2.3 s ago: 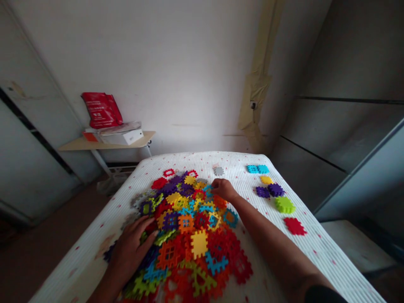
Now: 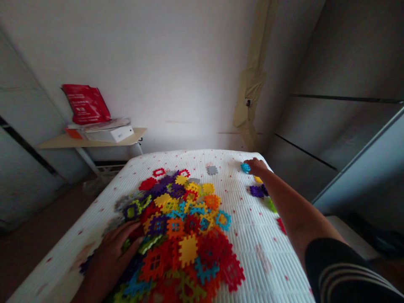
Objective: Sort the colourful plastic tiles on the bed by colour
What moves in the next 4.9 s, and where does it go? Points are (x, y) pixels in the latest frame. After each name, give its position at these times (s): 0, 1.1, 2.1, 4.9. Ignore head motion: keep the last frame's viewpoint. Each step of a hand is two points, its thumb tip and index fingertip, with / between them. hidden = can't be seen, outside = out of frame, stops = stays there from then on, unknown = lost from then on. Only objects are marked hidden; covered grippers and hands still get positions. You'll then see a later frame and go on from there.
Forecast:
purple tile: (153, 191) (147, 200) hidden (270, 186)
left hand: (140, 238)/(140, 225) (145, 201)/(149, 196) unknown
right hand: (250, 171)/(244, 163) (224, 210)/(221, 208) (224, 209)/(223, 208) (276, 190)/(267, 176)

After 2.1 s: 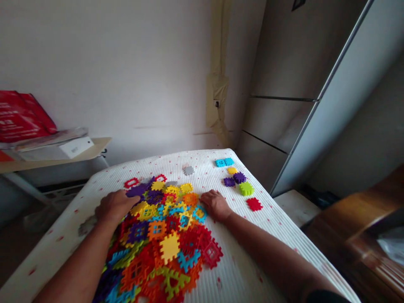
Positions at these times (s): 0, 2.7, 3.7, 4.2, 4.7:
purple tile: (144, 187) (144, 187) (145, 186) (145, 186) (163, 198)
right hand: (202, 203)/(201, 203) (245, 178)/(237, 167) (214, 200)/(207, 197) (213, 200)/(207, 199) (201, 204)/(196, 194)

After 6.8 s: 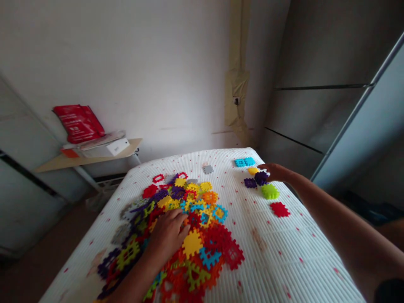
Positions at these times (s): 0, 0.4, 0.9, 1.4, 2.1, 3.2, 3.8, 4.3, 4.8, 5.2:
solid yellow tile: (206, 186) (206, 186) (208, 186) (211, 185) (219, 195) (251, 168) stops
left hand: (186, 223)/(188, 217) (200, 188)/(203, 185) (207, 189)/(205, 184) (206, 181)/(207, 175) (215, 192)/(208, 175) (159, 208)/(157, 200) (159, 209)/(157, 203) (158, 211)/(157, 204) (179, 181)/(178, 178) (181, 183)/(178, 179)
right hand: (269, 178)/(257, 168) (244, 196)/(235, 190) (236, 198)/(235, 202) (237, 196)/(232, 191) (222, 204)/(211, 191) (253, 171)/(250, 166) (249, 171)/(250, 168) (258, 171)/(250, 167) (233, 186)/(230, 183) (231, 189)/(230, 188)

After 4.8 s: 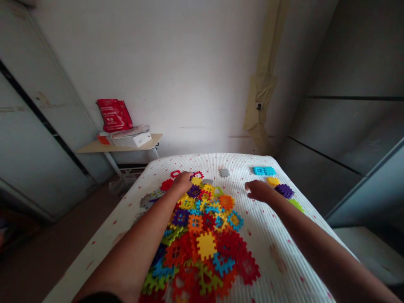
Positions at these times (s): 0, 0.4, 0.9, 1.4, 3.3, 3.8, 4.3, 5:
solid yellow tile: (196, 180) (197, 179) (198, 180) (199, 176) (273, 180) stops
solid yellow tile: (182, 197) (182, 197) (182, 197) (182, 197) (182, 197) (182, 197) (183, 197) (212, 215)
right hand: (251, 194)/(247, 190) (248, 197)/(246, 195) (248, 196)/(245, 196) (247, 197)/(244, 196) (279, 182)/(269, 176) (275, 176)/(268, 171) (248, 209)/(245, 205) (221, 228)/(214, 207)

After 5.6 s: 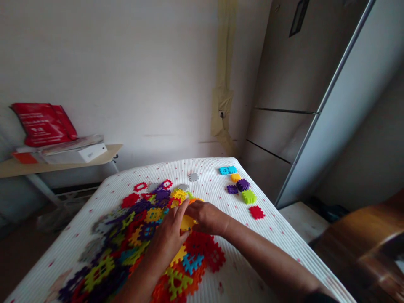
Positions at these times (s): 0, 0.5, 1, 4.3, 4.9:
solid yellow tile: (187, 221) (193, 231) (192, 229) (235, 178) (235, 178)
solid yellow tile: (179, 255) (179, 255) (179, 255) (179, 255) (180, 247)
left hand: (183, 228)/(187, 200) (167, 226)/(178, 207) (131, 238)/(135, 224) (110, 249)/(112, 241) (172, 256)/(180, 242)
right hand: (192, 227)/(182, 217) (207, 212)/(199, 211) (199, 231)/(196, 232) unknown

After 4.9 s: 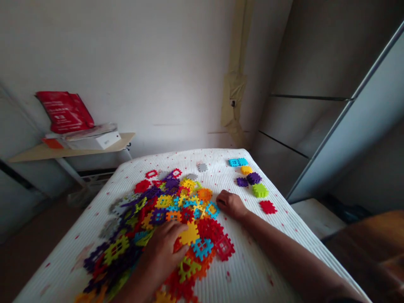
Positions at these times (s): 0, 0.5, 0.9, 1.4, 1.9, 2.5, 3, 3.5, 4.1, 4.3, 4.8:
solid yellow tile: (189, 233) (187, 215) (186, 215) (190, 218) (240, 162) (244, 168) stops
left hand: (181, 242)/(189, 229) (183, 223)/(185, 205) (182, 224)/(184, 204) (186, 224)/(185, 206) (185, 223)/(185, 205) (185, 224)/(186, 208) (185, 223)/(186, 207) (183, 224)/(188, 208) (187, 232)/(193, 236) (187, 234)/(191, 240) (186, 234)/(194, 219)
right hand: (219, 202)/(217, 204) (219, 201)/(217, 203) (202, 221)/(197, 209) (193, 227)/(186, 212) (241, 169)/(236, 159) (242, 166)/(242, 163) (251, 172)/(244, 167) (242, 169)/(236, 162) (223, 222)/(215, 219) (223, 214)/(220, 214) (207, 210)/(201, 200)

